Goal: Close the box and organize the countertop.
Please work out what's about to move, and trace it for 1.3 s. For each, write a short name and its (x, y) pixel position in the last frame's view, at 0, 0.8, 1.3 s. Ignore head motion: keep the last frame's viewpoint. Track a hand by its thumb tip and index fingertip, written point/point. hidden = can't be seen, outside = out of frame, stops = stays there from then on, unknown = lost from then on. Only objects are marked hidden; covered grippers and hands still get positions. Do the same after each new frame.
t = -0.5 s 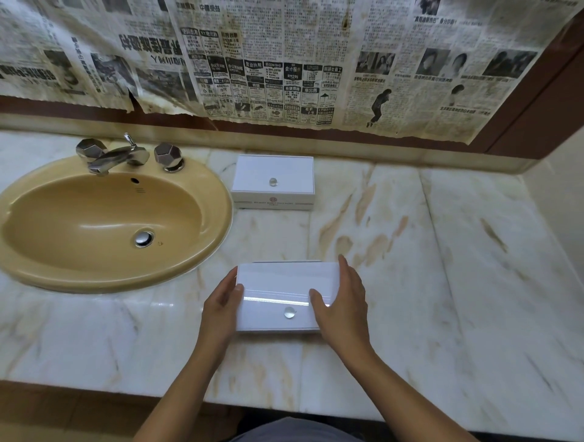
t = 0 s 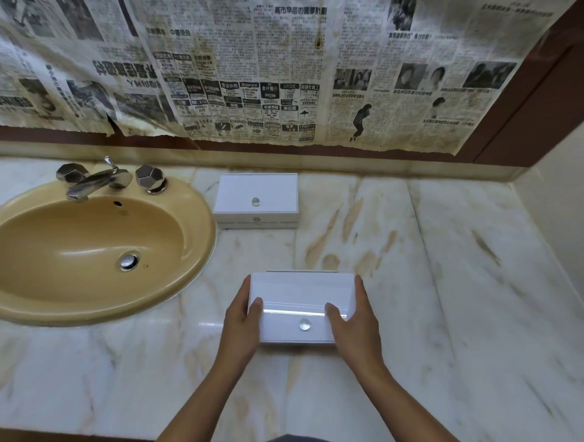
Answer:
white rectangular box with round knob: (302, 307) (362, 214) (360, 209)
left hand: (260, 294)/(260, 274) (324, 207)/(321, 194) (323, 199)/(316, 188)
right hand: (331, 301)/(358, 272) (392, 203)/(410, 190) (386, 195)/(405, 185)

